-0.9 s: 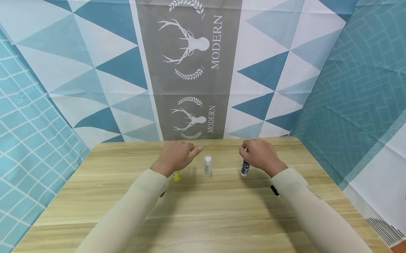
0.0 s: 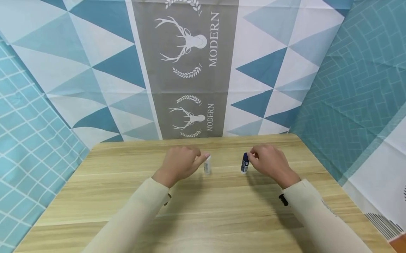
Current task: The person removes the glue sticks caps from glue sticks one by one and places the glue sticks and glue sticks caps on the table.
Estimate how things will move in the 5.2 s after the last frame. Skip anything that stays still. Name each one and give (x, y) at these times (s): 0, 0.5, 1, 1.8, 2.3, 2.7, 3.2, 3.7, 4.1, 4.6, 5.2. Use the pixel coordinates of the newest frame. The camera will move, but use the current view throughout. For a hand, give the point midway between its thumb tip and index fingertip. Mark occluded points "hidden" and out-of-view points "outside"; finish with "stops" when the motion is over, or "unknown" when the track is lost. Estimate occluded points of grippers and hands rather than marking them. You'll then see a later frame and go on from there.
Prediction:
dark blue glue stick: (245, 164) (245, 164) (245, 164) (245, 164) (245, 164) (245, 164) (245, 164) (245, 164) (246, 166) (247, 172) (248, 176)
dark blue cap: (246, 155) (246, 155) (246, 155) (246, 155) (246, 155) (246, 155) (246, 156) (246, 156) (247, 159) (245, 165) (242, 168)
left hand: (197, 161) (208, 165) (219, 171) (227, 180) (232, 185) (235, 185) (237, 186) (237, 184) (236, 178) (238, 166) (239, 172)
right hand: (247, 157) (249, 165) (252, 170) (248, 172) (245, 172) (243, 171) (242, 171) (241, 169) (242, 172) (242, 177) (241, 180)

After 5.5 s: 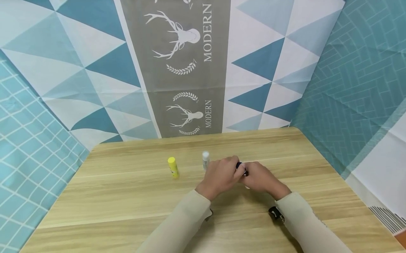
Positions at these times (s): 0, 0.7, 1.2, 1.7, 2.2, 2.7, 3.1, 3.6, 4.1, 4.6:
dark blue glue stick: (246, 174) (247, 177) (247, 179) (248, 179) (247, 179) (248, 181) (253, 178) (254, 176) (258, 171) (263, 168)
dark blue cap: (240, 165) (241, 167) (239, 169) (239, 169) hidden hidden hidden (235, 163) (239, 168) (241, 179)
left hand: (235, 169) (238, 171) (237, 173) (235, 172) (233, 171) (229, 169) (225, 167) (232, 166) (238, 171) (242, 180)
right hand: (237, 178) (236, 181) (235, 183) (234, 186) (235, 185) (241, 187) (244, 187) (244, 184) (246, 176) (250, 171)

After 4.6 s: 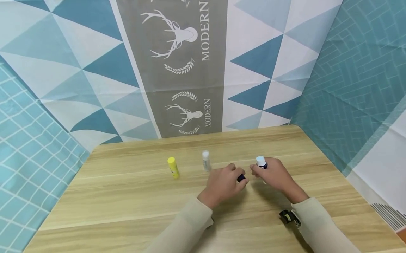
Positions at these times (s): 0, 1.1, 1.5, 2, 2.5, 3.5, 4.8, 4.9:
dark blue glue stick: (263, 167) (264, 168) (265, 169) (264, 168) (263, 170) (253, 166) (244, 159) (243, 159)
dark blue cap: (241, 178) (249, 187) (251, 189) (250, 190) stops
left hand: (242, 179) (247, 189) (248, 191) (250, 192) (251, 191) (240, 198) (227, 196) (227, 197)
right hand: (250, 170) (251, 172) (252, 172) (251, 172) (250, 173) (242, 170) (237, 161) (235, 161)

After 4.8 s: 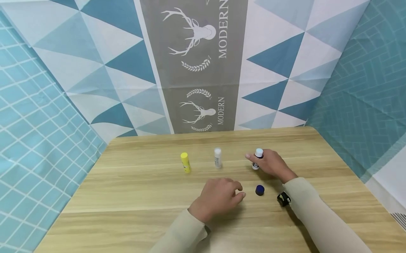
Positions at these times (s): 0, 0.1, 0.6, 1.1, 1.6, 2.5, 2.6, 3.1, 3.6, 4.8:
white glue stick: (218, 160) (218, 160) (218, 160) (218, 160) (218, 160) (218, 160) (218, 160) (218, 160) (218, 158) (223, 168)
clear plastic cap: (218, 151) (218, 151) (218, 151) (218, 151) (218, 151) (218, 151) (218, 151) (218, 151) (218, 152) (217, 163)
left hand: (239, 194) (239, 195) (237, 197) (236, 198) (232, 198) (226, 199) (227, 200) (227, 202) (223, 202) (206, 169)
right hand: (249, 160) (247, 160) (246, 160) (249, 167) (249, 175) (227, 177) (226, 176) (218, 169) (212, 164) (220, 176)

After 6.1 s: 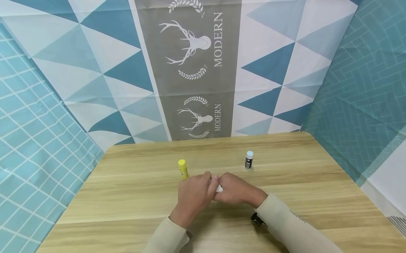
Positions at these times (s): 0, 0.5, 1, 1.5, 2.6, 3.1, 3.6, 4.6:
white glue stick: (219, 188) (220, 189) (220, 189) (222, 186) (230, 176) (231, 174) stops
left hand: (207, 184) (208, 185) (208, 184) (209, 181) (210, 182) (210, 188) (214, 192) (213, 192)
right hand: (209, 197) (209, 197) (211, 198) (219, 194) (227, 183) (226, 182) (227, 182) (225, 180)

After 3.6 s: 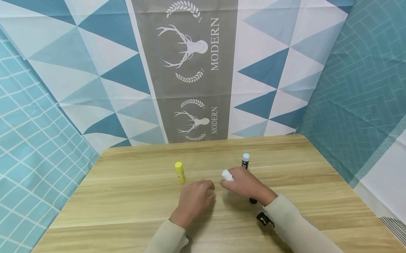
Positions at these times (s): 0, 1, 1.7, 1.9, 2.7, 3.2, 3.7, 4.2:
white glue stick: (228, 177) (228, 175) (218, 169) (214, 169) (208, 165) stops
left hand: (210, 194) (210, 194) (199, 198) (196, 201) (189, 207) (186, 209) (179, 210) (175, 214)
right hand: (224, 184) (221, 182) (209, 172) (205, 171) (198, 168) (200, 167) (203, 170) (203, 180)

